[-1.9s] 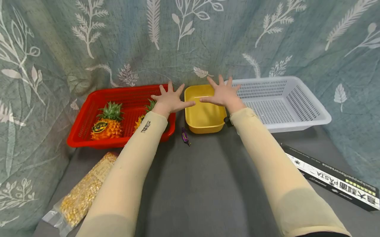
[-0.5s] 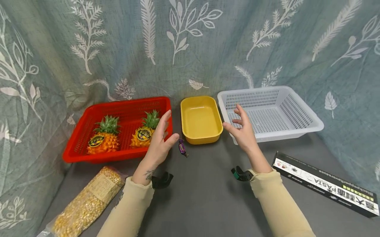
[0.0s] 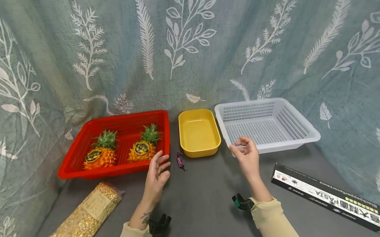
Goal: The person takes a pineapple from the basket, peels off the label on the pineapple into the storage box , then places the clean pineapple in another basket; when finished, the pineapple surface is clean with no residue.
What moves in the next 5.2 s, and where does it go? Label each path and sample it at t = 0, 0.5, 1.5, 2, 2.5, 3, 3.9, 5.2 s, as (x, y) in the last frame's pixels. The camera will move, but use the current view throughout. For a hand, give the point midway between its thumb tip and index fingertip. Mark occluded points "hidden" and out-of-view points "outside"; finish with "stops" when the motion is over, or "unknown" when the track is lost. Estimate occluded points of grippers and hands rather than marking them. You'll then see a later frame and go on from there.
small pineapple: (144, 147) (144, 147) (144, 147) (144, 147) (144, 147) (144, 147) (148, 144) (146, 140)
oval black and yellow sticker label: (141, 148) (141, 148) (141, 148) (141, 148) (141, 148) (141, 148) (144, 143) (139, 138)
left hand: (160, 158) (142, 169) (119, 146) (117, 118) (129, 125) (136, 125) (140, 144) (134, 139)
right hand: (226, 140) (241, 145) (248, 143) stops

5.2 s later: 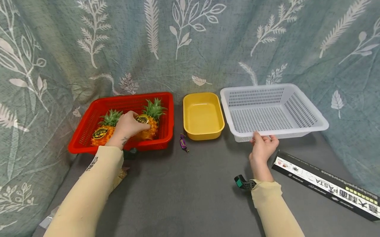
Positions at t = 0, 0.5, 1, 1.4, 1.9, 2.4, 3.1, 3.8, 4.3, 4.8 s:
small pineapple: (148, 122) (149, 119) (182, 144) (195, 168) (195, 170) stops
oval black and yellow sticker label: (142, 120) (140, 117) (170, 144) (184, 169) (185, 168) stops
left hand: (139, 121) (139, 116) (169, 143) (182, 167) (182, 167) (183, 167) (180, 165) (180, 166) (172, 173) (174, 170)
right hand: (253, 132) (253, 131) (253, 131) (253, 131) (253, 131) (253, 131) (233, 131) (203, 168) stops

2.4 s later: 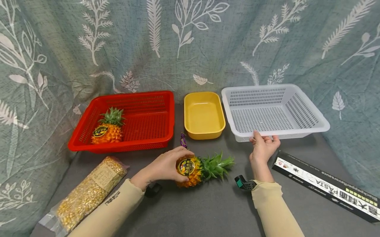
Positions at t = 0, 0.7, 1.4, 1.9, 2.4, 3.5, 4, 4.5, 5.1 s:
small pineapple: (196, 170) (196, 171) (196, 172) (195, 172) (195, 171) (198, 155) (199, 156) stops
oval black and yellow sticker label: (186, 167) (187, 168) (188, 168) (188, 169) (189, 167) (191, 151) stops
left hand: (184, 166) (181, 165) (181, 166) (173, 172) (175, 170) (178, 154) stops
right hand: (254, 131) (234, 131) (204, 167) (204, 168) (205, 167) (207, 155) (203, 142) (186, 141) (186, 145)

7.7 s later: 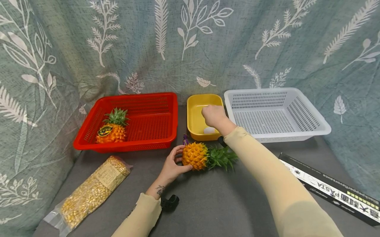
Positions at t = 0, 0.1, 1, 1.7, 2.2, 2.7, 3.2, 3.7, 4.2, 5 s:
small pineapple: (201, 157) (201, 157) (197, 156) (196, 158) (195, 156) (194, 156) (194, 166) (200, 179) (210, 175) (208, 171)
left hand: (182, 155) (182, 155) (182, 156) (158, 150) (132, 145) (126, 143) stops
right hand: (200, 117) (199, 117) (185, 152) (183, 156) (181, 154) (179, 154) (180, 166) (192, 182) (203, 183) (204, 167)

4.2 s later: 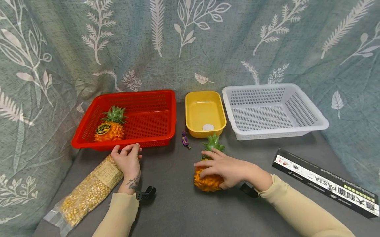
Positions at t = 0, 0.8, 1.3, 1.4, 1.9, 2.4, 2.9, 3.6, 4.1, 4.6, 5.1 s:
small pineapple: (209, 172) (207, 169) (207, 168) (208, 168) (209, 170) (209, 172) (209, 174) (228, 120) (249, 100) (251, 111) (247, 116)
right hand: (202, 180) (203, 164) (199, 168) (200, 169) (203, 170) (202, 174) (204, 176) (226, 126) (244, 105) (244, 113) (242, 114)

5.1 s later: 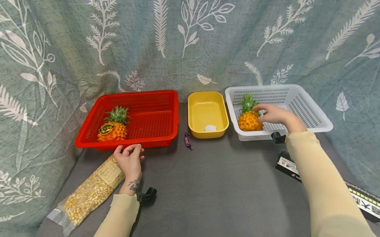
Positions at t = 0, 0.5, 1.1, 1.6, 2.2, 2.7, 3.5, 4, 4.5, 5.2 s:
left hand: (125, 142) (125, 143) (125, 144) (126, 144) (126, 144) (139, 142) (96, 87) (88, 94) (103, 106) (107, 117)
right hand: (245, 115) (240, 109) (235, 135) (240, 140) (246, 135) stops

